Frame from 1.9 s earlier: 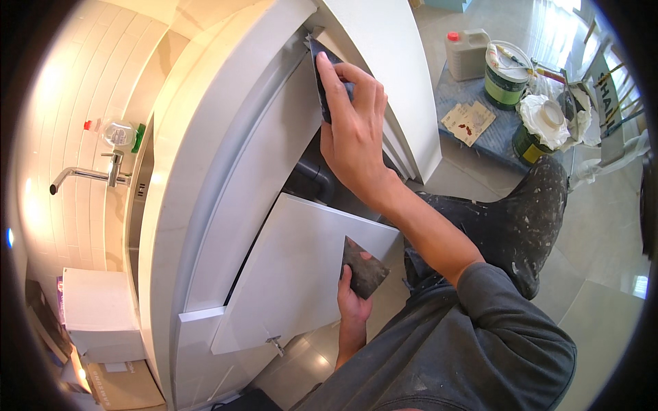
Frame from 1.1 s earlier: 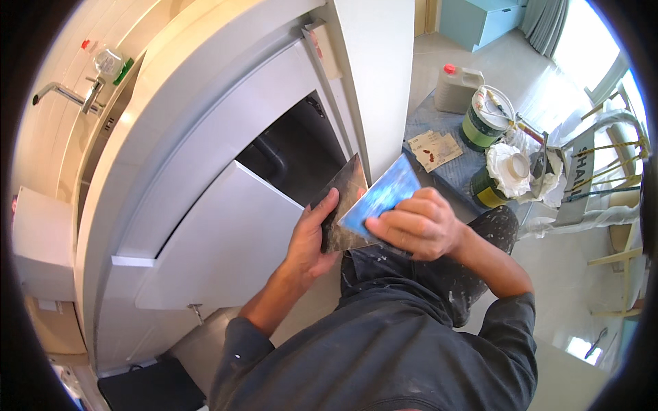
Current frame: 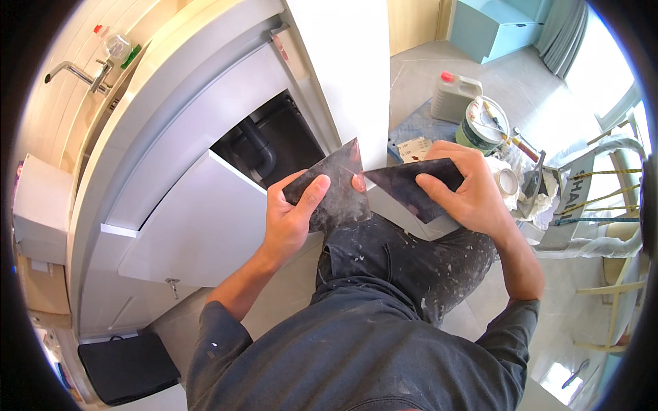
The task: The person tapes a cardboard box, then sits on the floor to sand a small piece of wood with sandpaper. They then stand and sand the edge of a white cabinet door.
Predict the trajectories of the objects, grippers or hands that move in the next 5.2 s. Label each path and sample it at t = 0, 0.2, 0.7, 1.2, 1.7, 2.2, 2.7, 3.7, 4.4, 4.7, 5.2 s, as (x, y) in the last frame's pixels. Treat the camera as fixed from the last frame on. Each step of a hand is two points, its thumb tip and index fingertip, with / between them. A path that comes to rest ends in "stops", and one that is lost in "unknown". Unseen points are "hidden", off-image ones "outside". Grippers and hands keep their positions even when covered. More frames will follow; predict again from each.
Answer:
large dark blue steel scraper blade: (413, 185) (407, 184) (323, 146) (289, 92) (287, 86) (289, 89) (289, 90) (290, 99) (325, 158) (321, 181) (312, 184)
small mottled metal scraper with pink putty: (333, 191) (329, 190) (259, 217) (219, 248) (224, 247) (229, 247) (230, 248) (232, 247) (244, 209) (265, 196) (266, 200)
left hand: (322, 177)/(331, 187) (318, 177)/(327, 187) (244, 208)/(255, 190) (203, 245)/(210, 233) (207, 243)/(217, 232) (211, 243)/(221, 230) (213, 242)/(222, 232) (215, 242)/(224, 231) (226, 205)/(237, 193) (246, 191)/(256, 187) (250, 195)/(258, 188)
right hand: (427, 180)/(430, 175) (419, 179)/(423, 173) (341, 130)/(333, 127) (305, 81)/(303, 80) (304, 78)/(303, 73) (309, 81)/(305, 83) (307, 83)/(304, 83) (309, 93)/(304, 93) (333, 145)/(343, 155) (329, 172)/(339, 169) (318, 177)/(325, 170)

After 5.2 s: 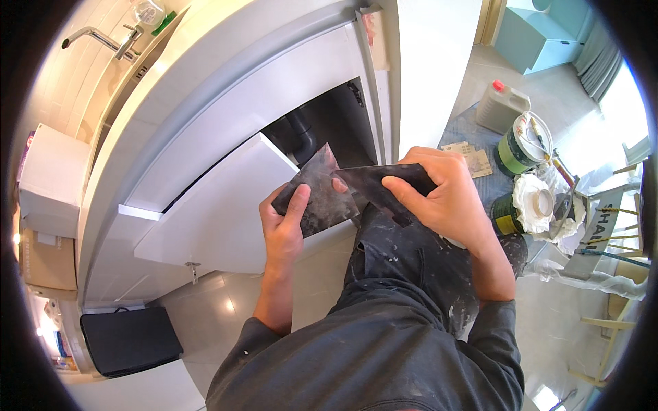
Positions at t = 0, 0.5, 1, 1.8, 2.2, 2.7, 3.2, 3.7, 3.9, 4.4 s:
large dark blue steel scraper blade: (382, 188) (368, 101) (361, 80) (364, 91) (364, 85) (370, 102) (400, 192) (409, 170) (395, 120) (373, 89)
small mottled metal scraper with pink putty: (320, 195) (294, 204) (274, 218) (275, 219) (277, 219) (278, 217) (340, 186) (341, 188) (315, 191) (273, 210)
left hand: (303, 188)/(310, 181) (277, 196)/(287, 179) (256, 211)/(263, 196) (259, 211)/(266, 195) (260, 211)/(267, 197) (260, 208)/(270, 193) (318, 172)/(332, 163) (322, 178)/(333, 178) (297, 181)/(312, 176) (257, 203)/(265, 189)
right hand: (392, 182)/(398, 174) (394, 94)/(386, 94) (385, 75)/(377, 75) (386, 86)/(380, 85) (387, 81)/(379, 84) (392, 99)/(386, 100) (405, 162)/(401, 163) (414, 155)/(422, 158) (411, 108)/(407, 110) (393, 81)/(387, 83)

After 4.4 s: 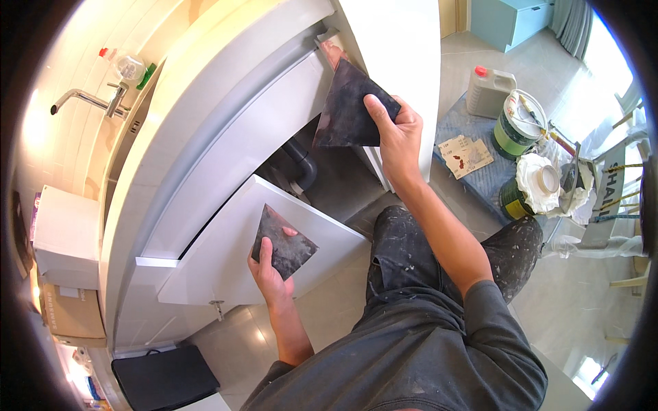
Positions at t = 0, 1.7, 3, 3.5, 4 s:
large dark blue steel scraper blade: (353, 110) (341, 138) (329, 117) (390, 229) (417, 216)
small mottled metal scraper with pink putty: (282, 242) (284, 239) (276, 251) (317, 235) (350, 227)
left hand: (264, 238)/(270, 224) (263, 235)/(273, 217) (258, 245)/(266, 229) (295, 231)/(305, 215) (326, 213)/(341, 201)
right hand: (370, 98)/(365, 100) (363, 128)/(359, 125) (354, 110)/(343, 125) (394, 188)/(389, 201) (413, 180)/(408, 188)

